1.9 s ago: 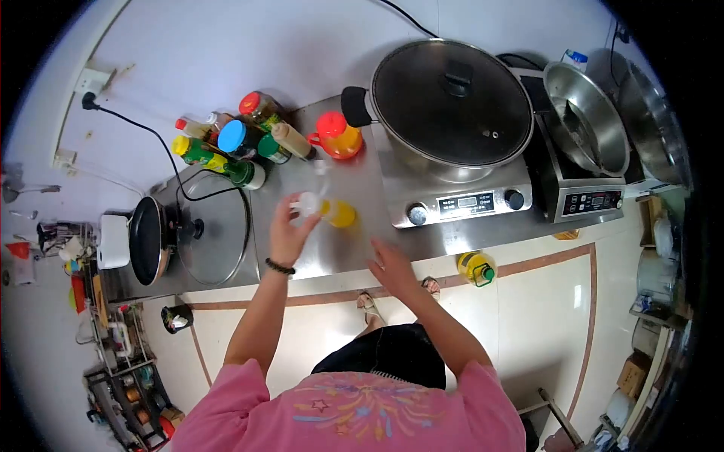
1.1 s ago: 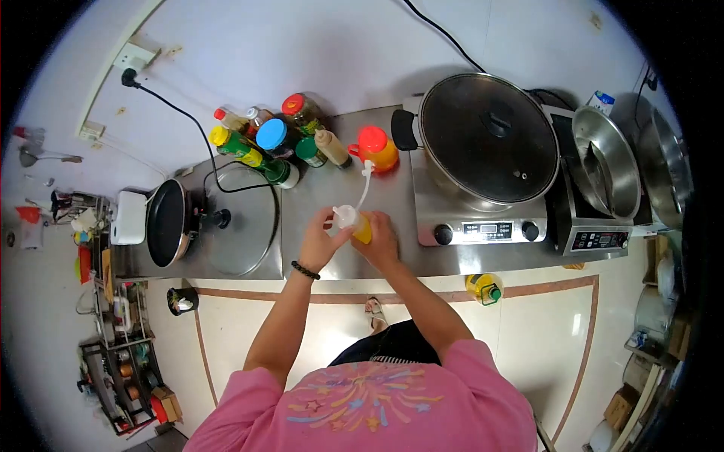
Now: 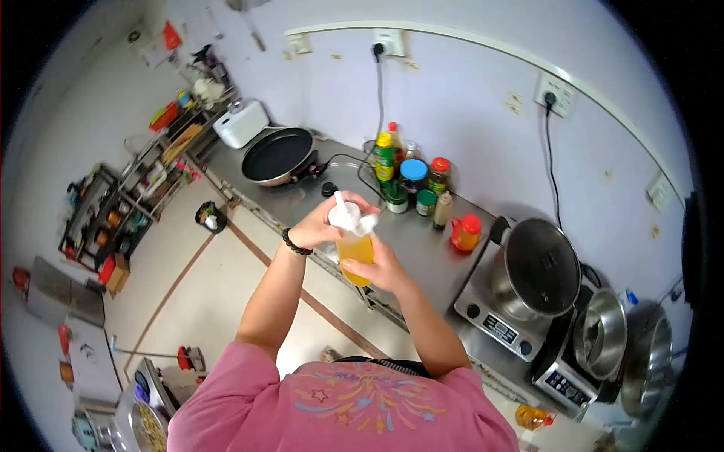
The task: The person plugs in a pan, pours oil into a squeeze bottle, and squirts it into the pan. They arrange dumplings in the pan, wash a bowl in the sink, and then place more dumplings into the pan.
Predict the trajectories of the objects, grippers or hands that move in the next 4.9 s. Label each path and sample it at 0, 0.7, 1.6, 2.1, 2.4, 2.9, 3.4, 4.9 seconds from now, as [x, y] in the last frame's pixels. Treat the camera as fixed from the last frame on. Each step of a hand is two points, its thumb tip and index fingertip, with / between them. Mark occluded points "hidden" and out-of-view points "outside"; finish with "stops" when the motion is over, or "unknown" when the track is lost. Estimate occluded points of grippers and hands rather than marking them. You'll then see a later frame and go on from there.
oil squeeze bottle: [356, 255] [203, 223] [176, 176] [196, 148] [205, 137] [208, 139] [258, 131] [268, 121]
white nozzle cap: [345, 216] [195, 209] [166, 164] [189, 140] [200, 127] [204, 129] [256, 132] hidden
left hand: [344, 236]/[365, 205] [177, 215]/[187, 207] [166, 173]/[167, 171] [182, 141]/[190, 137] [197, 130]/[204, 122] [198, 132]/[211, 124] [206, 156]/[214, 151] [191, 195]/[195, 196]
right hand: [345, 266]/[351, 235] [201, 235]/[208, 208] [172, 185]/[174, 174] [193, 155]/[199, 140] [202, 143]/[210, 131] [207, 144]/[216, 134] [268, 134]/[268, 122] [277, 119]/[280, 117]

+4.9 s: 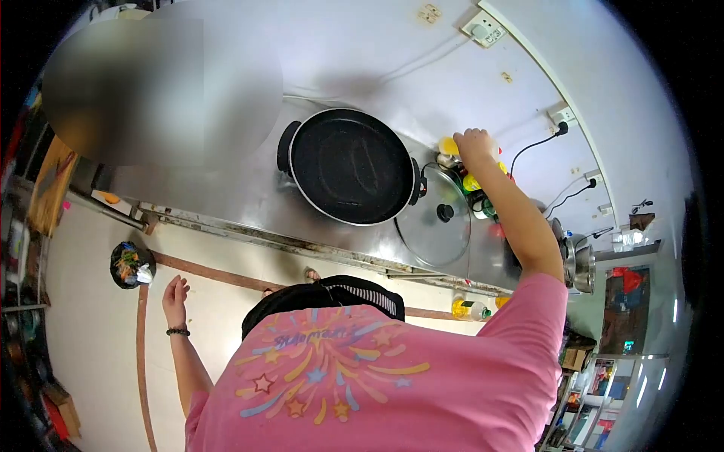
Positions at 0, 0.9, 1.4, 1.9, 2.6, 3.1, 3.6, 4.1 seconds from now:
oil squeeze bottle: [450, 146] [383, 109] [411, 162] [399, 145] [488, 224] [498, 237] stops
white nozzle cap: hidden hidden [397, 165] [386, 145] [502, 212] [509, 235] stops
left hand: [178, 283]/[178, 276] [189, 335]/[189, 332] [180, 300]/[181, 296] [184, 293]/[184, 289] [254, 303]/[249, 306] [321, 290]/[308, 285] [319, 253]/[308, 249] [411, 277]/[403, 272]
right hand: [466, 149]/[462, 142] [394, 108]/[393, 106] [426, 162]/[427, 161] [413, 146]/[411, 141] [480, 219]/[487, 211] [497, 231]/[504, 236] [474, 298]/[483, 300] [331, 448]/[326, 451]

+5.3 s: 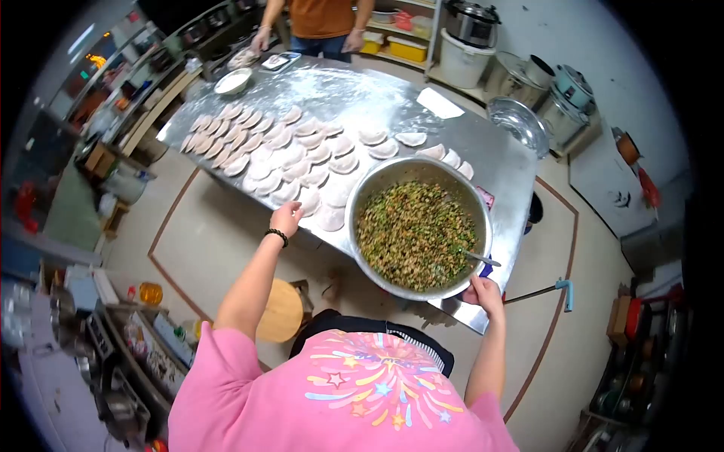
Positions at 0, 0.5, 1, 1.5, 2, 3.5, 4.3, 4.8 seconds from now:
crescent dumpling: [343, 164] [343, 164] [352, 148] [399, 135] [398, 133] [327, 129] [379, 435] outside
crescent dumpling: [465, 171] [465, 171] [461, 170] [441, 130] [387, 133] [317, 126] outside outside
crescent dumpling: [450, 160] [450, 160] [450, 160] [450, 160] [450, 164] [305, 133] [347, 415] outside
crescent dumpling: [432, 153] [432, 153] [432, 153] [432, 153] [432, 153] [428, 151] [431, 403] outside
left hand: [301, 211]/[298, 206] [349, 164]/[342, 157] [356, 153]/[355, 150] [383, 115]/[407, 129] [382, 118]/[401, 127] [299, 112]/[327, 118] [302, 431]/[320, 428] outside
right hand: [473, 275]/[470, 289] [475, 187]/[474, 196] [457, 166]/[469, 180] [439, 129]/[447, 136] [457, 153]/[465, 163] [424, 144]/[441, 151] [440, 408]/[448, 394] outside

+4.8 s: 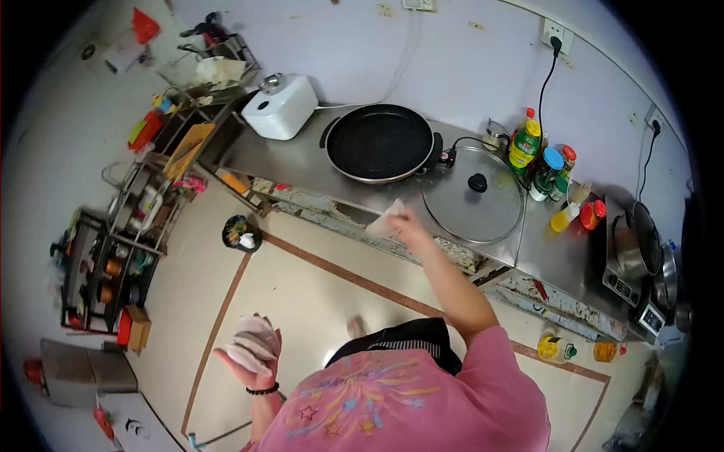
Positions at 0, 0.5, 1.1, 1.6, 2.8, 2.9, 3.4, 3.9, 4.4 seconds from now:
crescent dumpling: [258, 329] [263, 174] [307, 139] [362, 138] [340, 146] [340, 146] [340, 146] [348, 154] [343, 150]
crescent dumpling: [253, 345] [254, 176] [295, 135] [336, 133] [364, 149] [364, 157] [358, 138] [364, 152] [362, 165]
crescent dumpling: [247, 359] [246, 187] [287, 145] [328, 143] [316, 167] [318, 167] [369, 159] [383, 169] [385, 164]
crescent dumpling: [386, 220] [358, 167] [368, 127] stops
left hand: [215, 353]/[245, 320] [229, 177]/[256, 166] [273, 135]/[304, 129] [316, 130]/[339, 128] [305, 149]/[327, 149] [308, 150]/[328, 151] [355, 150]/[361, 152] [349, 160]/[351, 152] [358, 166]/[365, 155]
right hand: [385, 217]/[391, 209] [356, 166]/[360, 164] [370, 116]/[376, 117] [357, 133]/[362, 136] [361, 150]/[367, 150] [363, 157]/[370, 154] [364, 148]/[369, 155] [372, 160]/[370, 145] [386, 168]/[383, 152]

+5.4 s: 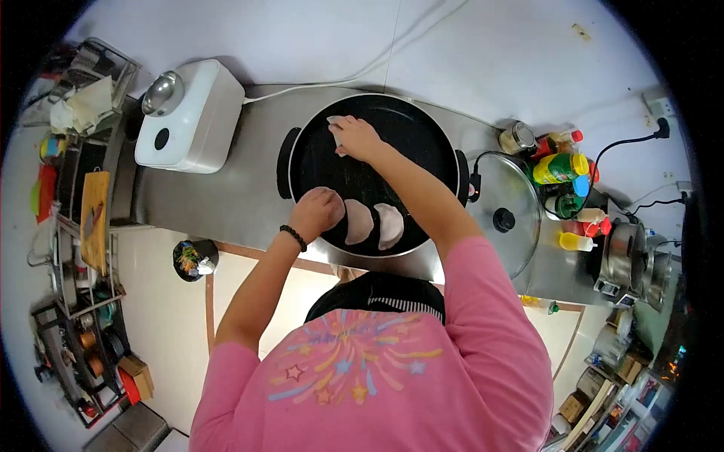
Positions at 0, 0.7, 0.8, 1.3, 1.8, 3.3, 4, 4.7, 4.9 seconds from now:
crescent dumpling: [337, 131] [415, 214] stops
left hand: [329, 215]/[338, 201] [336, 230]/[340, 210] [337, 220]/[342, 201] [336, 214]/[345, 200] [374, 234]/[383, 218] outside outside outside outside
right hand: [339, 147]/[334, 124] [416, 224]/[410, 198] [416, 229]/[410, 197] [439, 234]/[447, 210] [422, 377]/[434, 372] outside outside outside outside

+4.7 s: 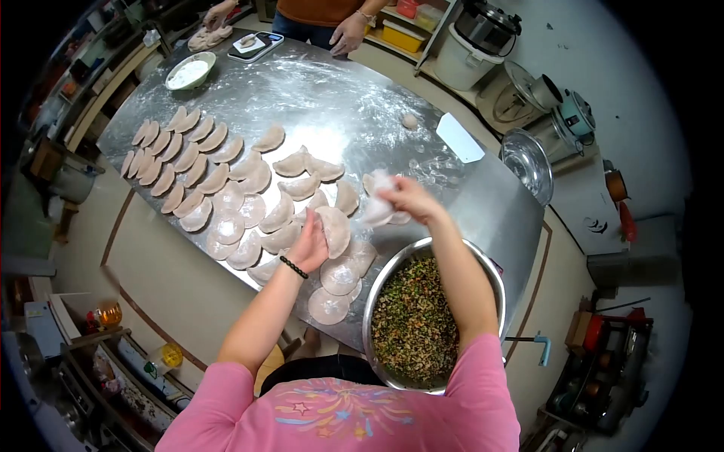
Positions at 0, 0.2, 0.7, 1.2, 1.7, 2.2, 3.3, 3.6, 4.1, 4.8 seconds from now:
crescent dumpling: [334, 231] [329, 233] [317, 226] [308, 221] [311, 241] [236, 352] outside outside outside outside
crescent dumpling: [379, 195] [334, 233] [301, 238] [294, 230] [293, 252] [221, 381] outside outside outside outside
crescent dumpling: [397, 216] [397, 216] [395, 213] [372, 213] [287, 259] [229, 372] outside outside outside outside
crescent dumpling: [381, 187] [381, 187] [381, 187] [381, 187] [382, 188] [362, 187] outside outside outside outside
left hand: [311, 210]/[340, 214] [315, 206]/[354, 211] [287, 216]/[318, 208] [267, 209]/[309, 203] [268, 233]/[304, 227] [197, 364]/[234, 336] outside outside outside outside
right hand: [380, 192]/[380, 185] [352, 207]/[351, 199] [392, 193]/[406, 206] [372, 205]/[379, 198] [392, 179]/[404, 189] [356, 181]/[368, 174] outside outside outside outside

